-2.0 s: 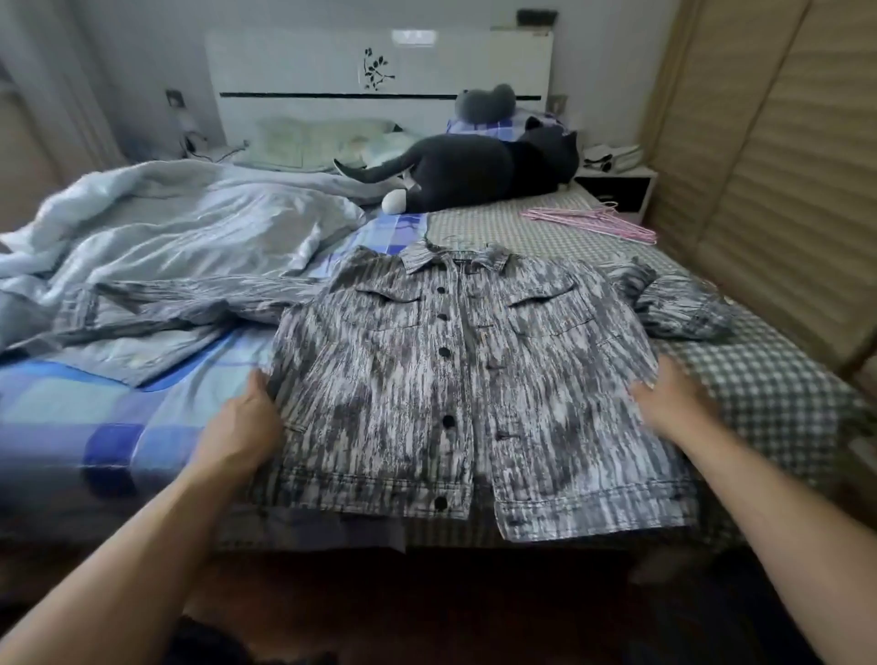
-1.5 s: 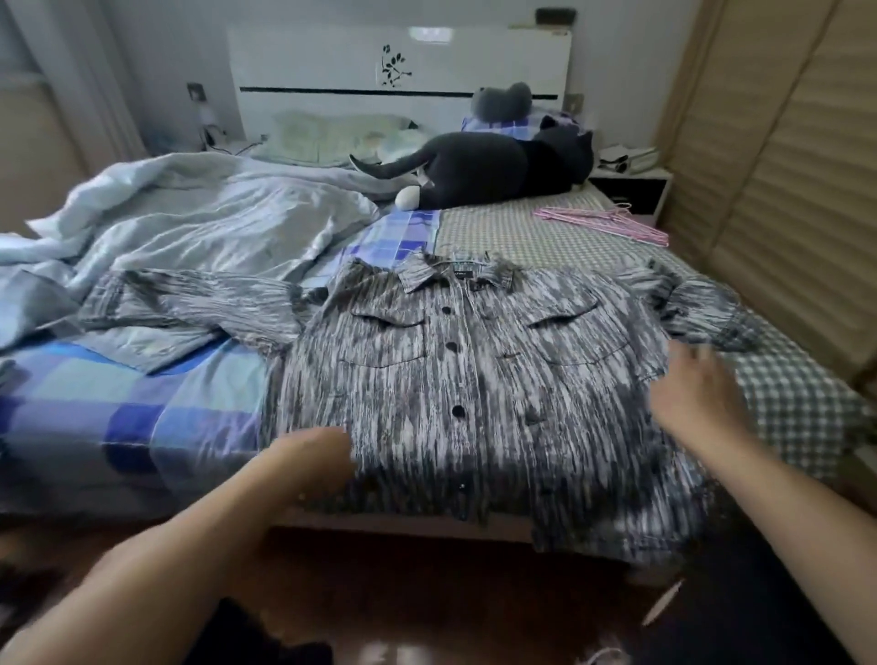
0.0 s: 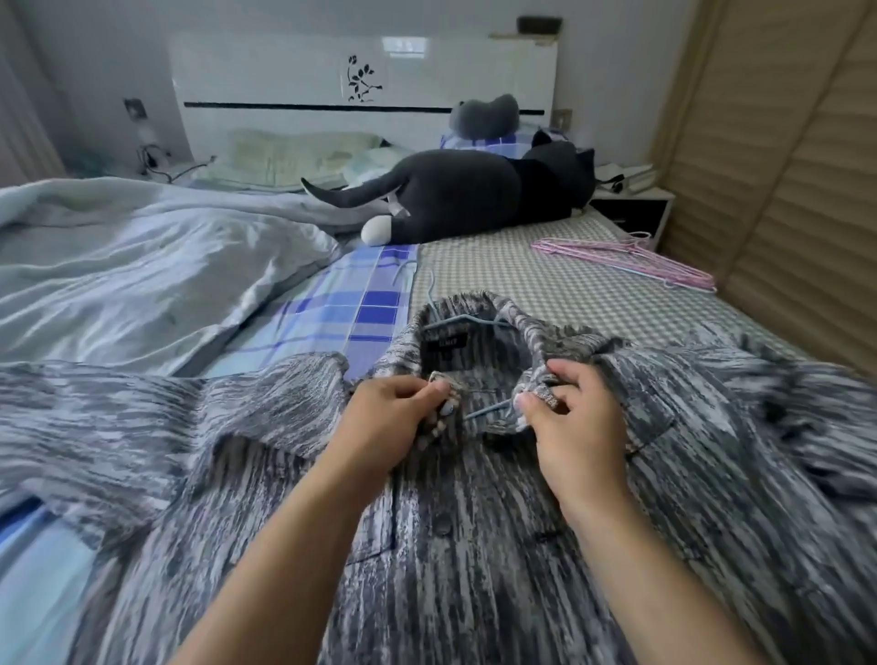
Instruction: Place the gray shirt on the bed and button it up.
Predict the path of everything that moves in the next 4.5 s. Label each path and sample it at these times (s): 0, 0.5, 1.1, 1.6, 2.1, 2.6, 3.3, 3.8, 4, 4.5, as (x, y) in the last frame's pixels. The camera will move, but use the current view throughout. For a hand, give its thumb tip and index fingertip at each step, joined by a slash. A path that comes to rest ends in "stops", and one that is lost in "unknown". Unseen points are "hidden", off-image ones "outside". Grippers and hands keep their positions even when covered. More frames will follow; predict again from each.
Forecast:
left hand: (448, 378)/(450, 408) (453, 403)/(441, 414) (459, 413)/(441, 411) (454, 429)/(442, 424) (460, 425)/(443, 427) (458, 419)/(441, 427) (472, 416)/(462, 429) (456, 444)/(460, 420) (448, 449)/(444, 418) (440, 442)/(437, 406)
right hand: (524, 389)/(546, 359) (460, 427)/(488, 396) (457, 427)/(485, 395) (486, 453)/(530, 391) (471, 445)/(528, 380) (464, 444)/(515, 384) (466, 454)/(463, 385) (504, 423)/(481, 373) (477, 433)/(462, 413) (457, 427)/(462, 428)

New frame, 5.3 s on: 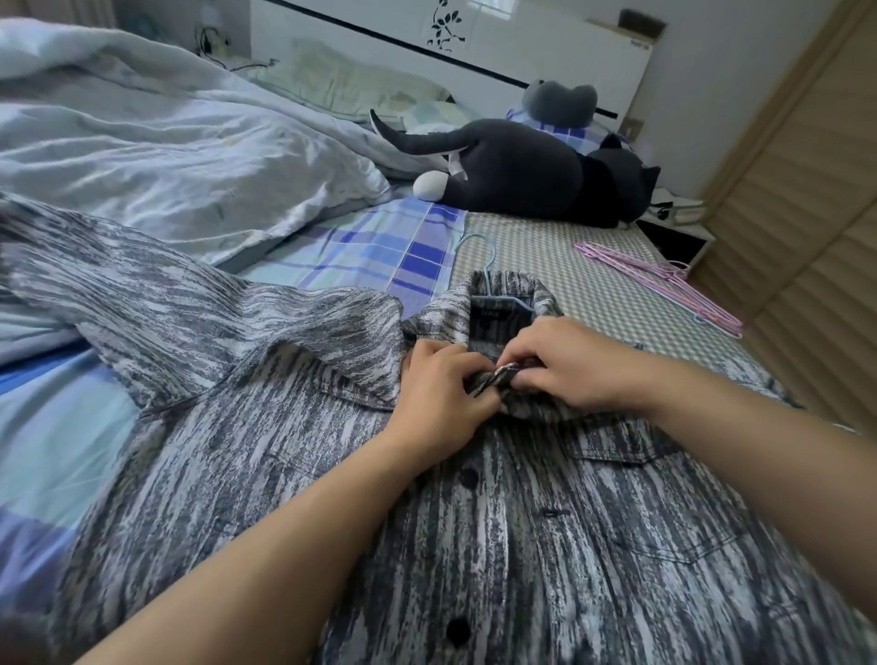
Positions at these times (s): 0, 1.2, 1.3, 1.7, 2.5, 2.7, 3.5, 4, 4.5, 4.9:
gray patterned button-up shirt: (477, 491) (480, 492) (481, 495) (479, 495) (479, 480) (475, 476) (461, 444) (463, 473) (467, 502) (472, 489)
left hand: (504, 383)/(501, 378) (514, 379)/(499, 380) (517, 389)/(498, 382) (505, 390)/(491, 348) (465, 366)/(477, 344) (452, 323)/(464, 339) (455, 349)/(435, 327) (467, 375)/(453, 338) (463, 457)/(465, 416) (462, 421)/(462, 423)
right hand: (508, 377)/(497, 377) (510, 378)/(502, 378) (509, 371)/(500, 367) (495, 358)/(498, 346) (516, 298)/(514, 305) (507, 290)/(508, 277) (524, 303)/(515, 299) (471, 433)/(492, 379) (538, 431)/(530, 443) (498, 410)/(498, 410)

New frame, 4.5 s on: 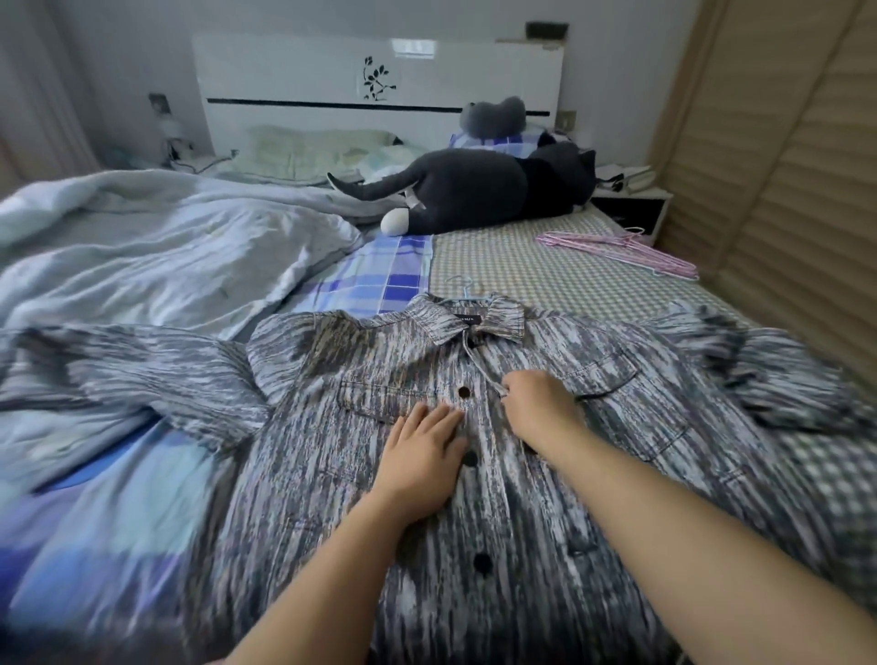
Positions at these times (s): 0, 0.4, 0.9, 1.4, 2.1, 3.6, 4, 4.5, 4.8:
gray patterned button-up shirt: (477, 469) (479, 459) (468, 425) (463, 426) (464, 439) (476, 447) (481, 448) stops
left hand: (462, 432)/(458, 402) (456, 405)/(458, 408) (433, 286)/(421, 293) (415, 281)/(409, 287) (414, 299)/(410, 304) (452, 377)/(462, 376) (454, 374)/(461, 377) (452, 380)/(449, 376) (455, 383)/(455, 374)
right hand: (521, 399)/(516, 409) (485, 391)/(485, 391) (491, 289)/(500, 299) (506, 297)/(500, 300) (505, 293)/(504, 291) (472, 380)/(474, 375) (471, 396)/(461, 392) (470, 387)/(461, 381) (462, 387)/(463, 386)

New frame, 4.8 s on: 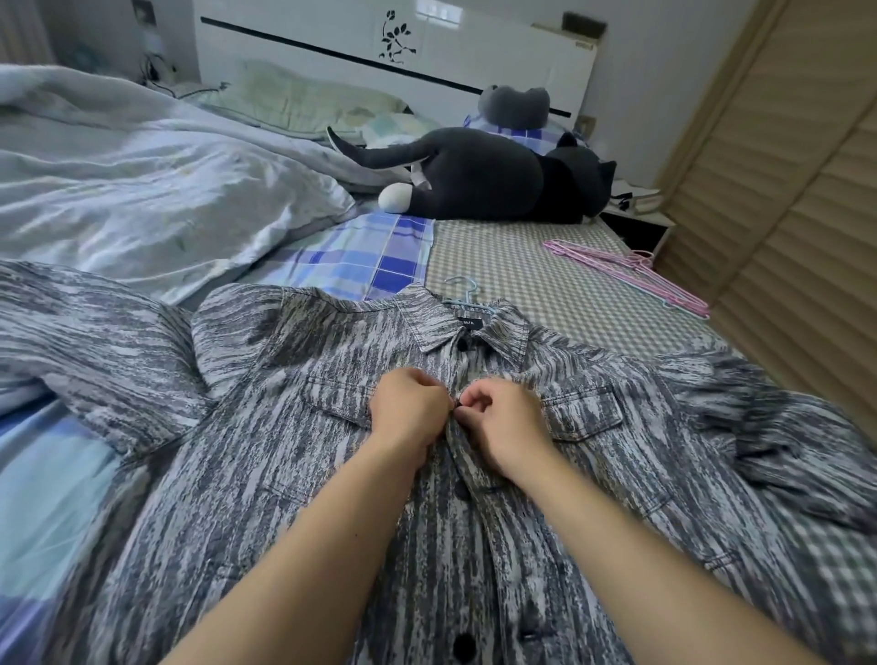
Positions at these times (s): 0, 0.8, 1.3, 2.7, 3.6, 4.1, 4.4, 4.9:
gray patterned button-up shirt: (469, 496) (465, 502) (467, 503) (468, 503) (461, 500) (436, 521) (439, 499) (447, 499)
left hand: (448, 404)/(450, 394) (444, 417)/(436, 397) (457, 415)/(440, 394) (460, 411)/(440, 399) (419, 378)/(422, 354) (259, 448)/(278, 440) (327, 406)/(335, 374) (369, 415)/(357, 400)
right hand: (456, 410)/(459, 411) (452, 413)/(469, 398) (452, 424)/(462, 416) (475, 390)/(471, 394) (436, 481)/(452, 431) (392, 453)/(392, 410) (379, 386)/(378, 409) (374, 391)/(370, 406)

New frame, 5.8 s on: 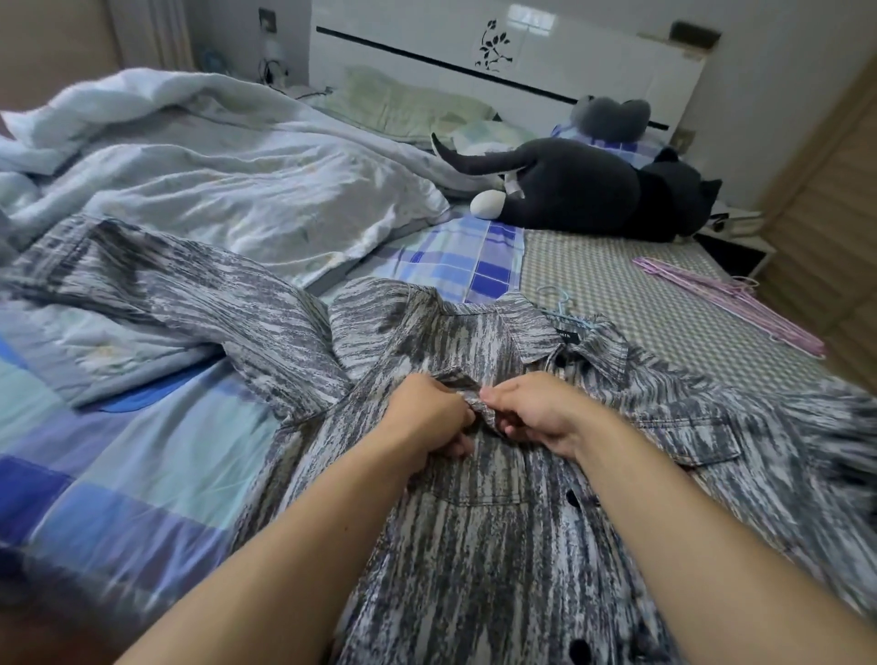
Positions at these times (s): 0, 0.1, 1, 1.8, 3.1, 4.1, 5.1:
left hand: (457, 417)/(467, 424) (458, 413)/(468, 418) (464, 420)/(467, 409) (457, 419)/(461, 413) (462, 425)/(472, 420) (459, 404)/(452, 405) (465, 452)/(469, 413)
right hand: (477, 397)/(475, 407) (480, 395)/(476, 409) (483, 383)/(477, 404) (501, 417)/(485, 404) (500, 432)/(486, 413) (467, 413)/(465, 375) (539, 494)/(496, 451)

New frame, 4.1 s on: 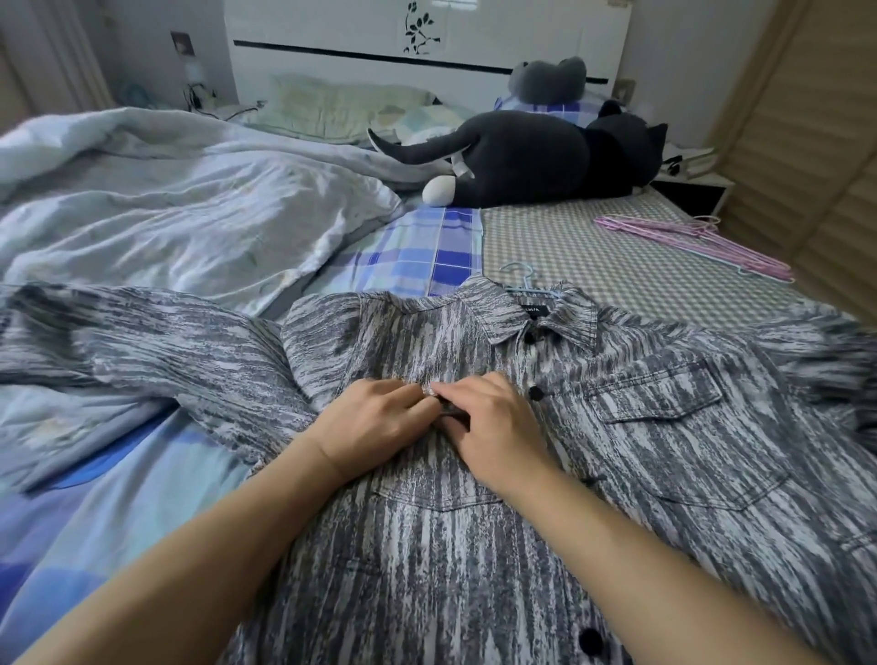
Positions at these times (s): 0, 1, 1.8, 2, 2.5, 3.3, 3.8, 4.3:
left hand: (432, 403)/(425, 406) (446, 452)/(446, 410) (627, 457)/(631, 428) (663, 417)/(671, 386) (643, 399)/(635, 408) (640, 411)/(645, 415) (635, 414)/(641, 415) (658, 420)/(656, 419)
right hand: (443, 411)/(434, 373) (527, 480)/(477, 445) (664, 422)/(651, 405) (668, 421)/(659, 407) (659, 420)/(669, 422) (660, 417)/(665, 425) (657, 420)/(661, 420) (697, 422)/(672, 403)

